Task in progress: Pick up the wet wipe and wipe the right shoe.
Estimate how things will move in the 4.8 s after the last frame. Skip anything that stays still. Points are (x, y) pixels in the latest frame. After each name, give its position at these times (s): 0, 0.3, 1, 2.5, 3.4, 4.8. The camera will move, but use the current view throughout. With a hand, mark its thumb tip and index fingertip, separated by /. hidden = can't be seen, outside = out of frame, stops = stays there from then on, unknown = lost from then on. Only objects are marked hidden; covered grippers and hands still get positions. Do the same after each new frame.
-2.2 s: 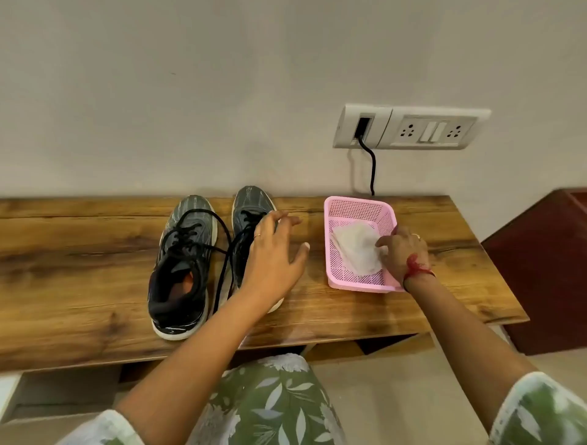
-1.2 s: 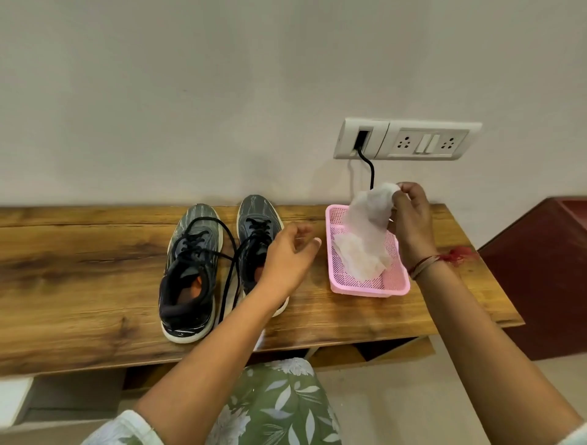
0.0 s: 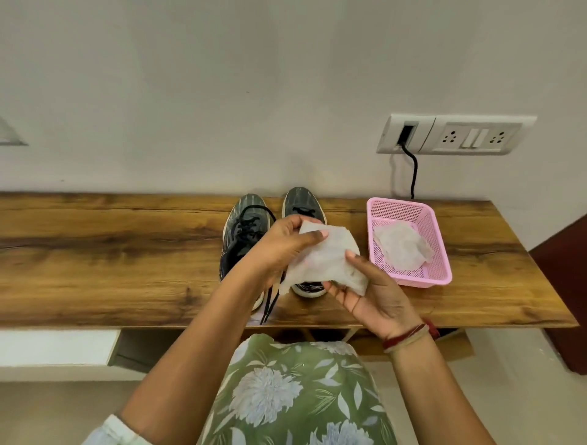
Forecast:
white wet wipe: (323, 257) (389, 259) (375, 297) (353, 299) (341, 308) (308, 353)
black and grey sneaker with white sole: (304, 216) (304, 216) (309, 234) (298, 312) (314, 364) (289, 358)
left hand: (326, 231)/(325, 223) (305, 225)/(300, 219) (327, 256)/(315, 259) (243, 301)/(303, 310) (274, 307)/(321, 338) (273, 345)/(296, 345)
right hand: (344, 256)/(330, 248) (404, 250)/(394, 233) (396, 292)/(368, 274) (367, 274)/(342, 279) (339, 301)/(334, 289) (328, 378)/(299, 361)

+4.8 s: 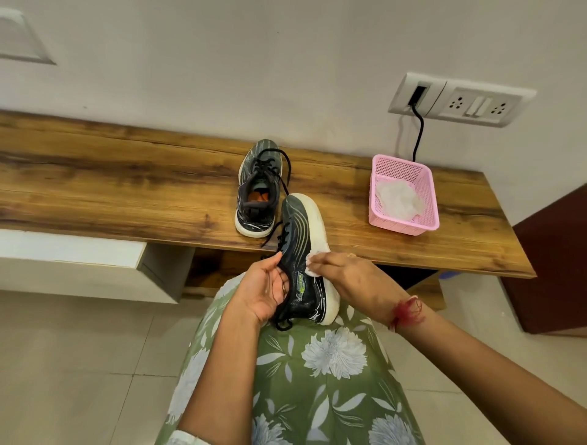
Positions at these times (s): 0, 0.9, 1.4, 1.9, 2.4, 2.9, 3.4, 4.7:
white wet wipe: (316, 260) (319, 259) (303, 263) (297, 276) (300, 275) (307, 270) (316, 263) (333, 246)
black and grey sneaker with white sole: (303, 257) (305, 255) (307, 244) (308, 249) (309, 250) (310, 243) (310, 242) (309, 233)
left hand: (286, 255)/(305, 256) (288, 250)/(308, 255) (288, 246)/(306, 252) (291, 249)/(308, 257) (288, 249)/(306, 255) (287, 241)/(307, 247) (289, 240)/(311, 242) (286, 225)/(308, 226)
right hand: (331, 280)/(308, 265) (340, 286)/(312, 266) (326, 289)/(300, 275) (323, 298)/(297, 287) (328, 306)/(296, 290) (325, 304)/(299, 286) (336, 288)/(312, 269) (343, 280)/(325, 262)

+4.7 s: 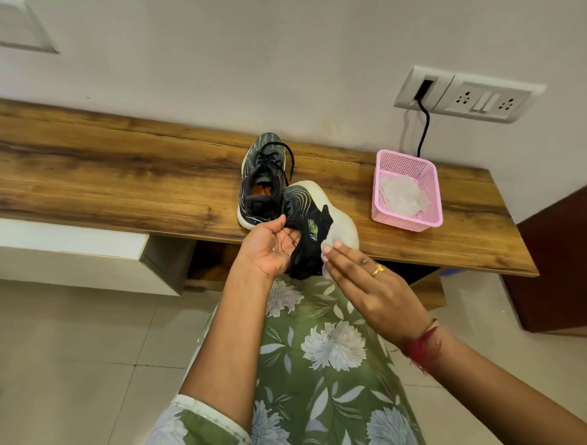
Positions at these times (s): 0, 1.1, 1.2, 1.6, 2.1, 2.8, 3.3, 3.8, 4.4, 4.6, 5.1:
white wet wipe: (336, 240) (342, 239) (330, 260) (342, 245) (298, 283) (310, 253) (298, 261) (316, 236) (315, 241) (304, 260) (297, 261)
black and grey sneaker with white sole: (312, 228) (315, 229) (318, 232) (317, 239) (313, 244) (299, 259) (302, 234) (304, 254) (316, 261) (321, 245) (320, 248)
left hand: (288, 219)/(311, 220) (294, 216)/(318, 219) (295, 220)/(318, 223) (299, 223)/(322, 230) (290, 235)/(314, 245) (295, 249)/(307, 250) (291, 244)/(304, 238) (283, 227)/(309, 234) (285, 222)/(319, 244) (280, 217)/(318, 240) (276, 216)/(319, 245)
right hand: (345, 275)/(328, 257) (355, 276)/(334, 259) (349, 291)/(329, 279) (356, 286)/(334, 251) (323, 318)/(291, 297) (318, 265)/(305, 251) (313, 288)/(294, 266) (340, 270)/(316, 239) (337, 272)/(311, 247) (326, 283)/(304, 267) (319, 292)/(296, 278)

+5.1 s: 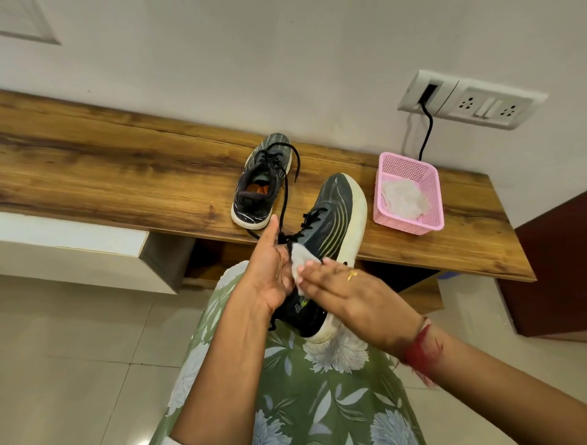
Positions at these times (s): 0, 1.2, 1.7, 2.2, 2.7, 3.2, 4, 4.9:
white wet wipe: (303, 262) (309, 261) (334, 223) (307, 248) (343, 207) (331, 222) (317, 233) (314, 237)
black and grey sneaker with white sole: (326, 250) (329, 247) (339, 222) (332, 237) (326, 245) (327, 247) (338, 238) (344, 238)
left hand: (281, 217)/(325, 247) (277, 212)/(324, 242) (258, 186)/(337, 219) (247, 187)/(336, 221) (260, 188)/(338, 226) (264, 189)/(343, 233) (271, 189)/(343, 235) (275, 189)/(347, 242)
right hand: (324, 293)/(301, 279) (334, 288)/(308, 274) (347, 254)/(330, 236) (330, 276)/(308, 260) (356, 253)/(340, 218) (347, 254)/(329, 230) (335, 264)/(315, 242) (332, 267)/(312, 245)

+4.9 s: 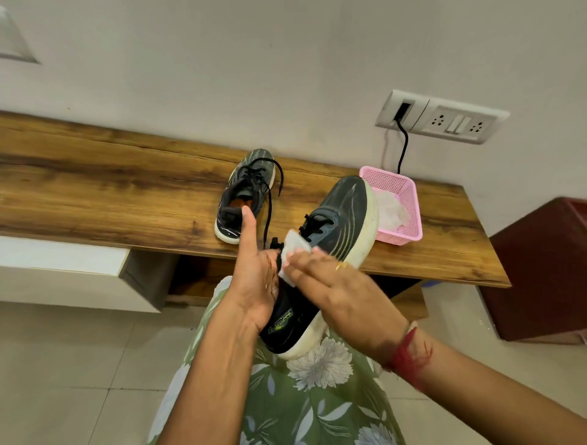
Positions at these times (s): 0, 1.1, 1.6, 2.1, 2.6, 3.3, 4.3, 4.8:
white wet wipe: (294, 252) (314, 254) (325, 255) (357, 185) (304, 240) (318, 240) (324, 234) (403, 202)
black and grey sneaker with white sole: (323, 252) (317, 257) (318, 250) (321, 241) (322, 235) (310, 257) (308, 258) (304, 254)
left hand: (254, 206)/(327, 256) (254, 212)/(317, 245) (255, 204)/(323, 240) (228, 192)/(321, 220) (227, 196)/(319, 227) (231, 200)/(316, 236) (234, 201)/(318, 235) (223, 201)/(307, 234)
right hand: (312, 281)/(292, 261) (327, 287)/(309, 269) (339, 285)/(318, 268) (359, 227)/(345, 201) (317, 271)/(294, 252) (336, 259)/(313, 242) (335, 254)/(324, 245) (412, 183)/(410, 164)

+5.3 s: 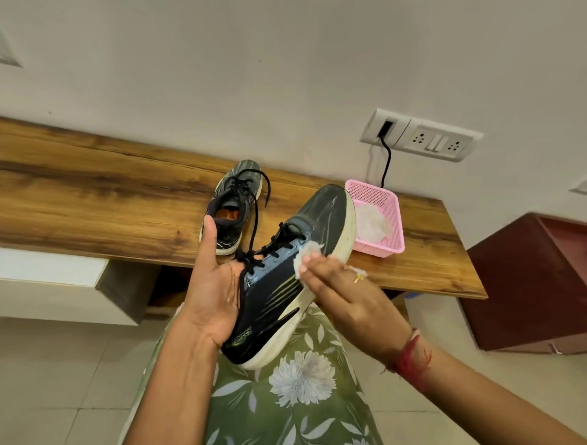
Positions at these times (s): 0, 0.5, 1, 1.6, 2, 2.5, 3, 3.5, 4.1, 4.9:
white wet wipe: (307, 258) (308, 261) (350, 225) (328, 257) (340, 241) (320, 251) (328, 246) (319, 253) (315, 236) (356, 235)
black and grey sneaker with white sole: (289, 273) (286, 274) (286, 276) (280, 284) (274, 283) (275, 288) (275, 289) (277, 294) (277, 289) (281, 282)
left hand: (214, 214)/(297, 251) (214, 215)/(294, 251) (222, 216)/(293, 256) (229, 221)/(295, 255) (231, 218)/(291, 247) (241, 225)/(297, 267) (248, 220)/(289, 259) (268, 233)/(279, 260) (256, 225)/(278, 248) (257, 231)/(274, 230)
right hand: (319, 287)/(305, 264) (322, 290)/(304, 270) (363, 247)/(347, 229) (341, 282)/(325, 263) (352, 262)/(335, 241) (335, 281)/(322, 265) (342, 250)/(340, 257) (330, 263)/(328, 268) (327, 253)/(311, 233) (366, 261)/(354, 233)

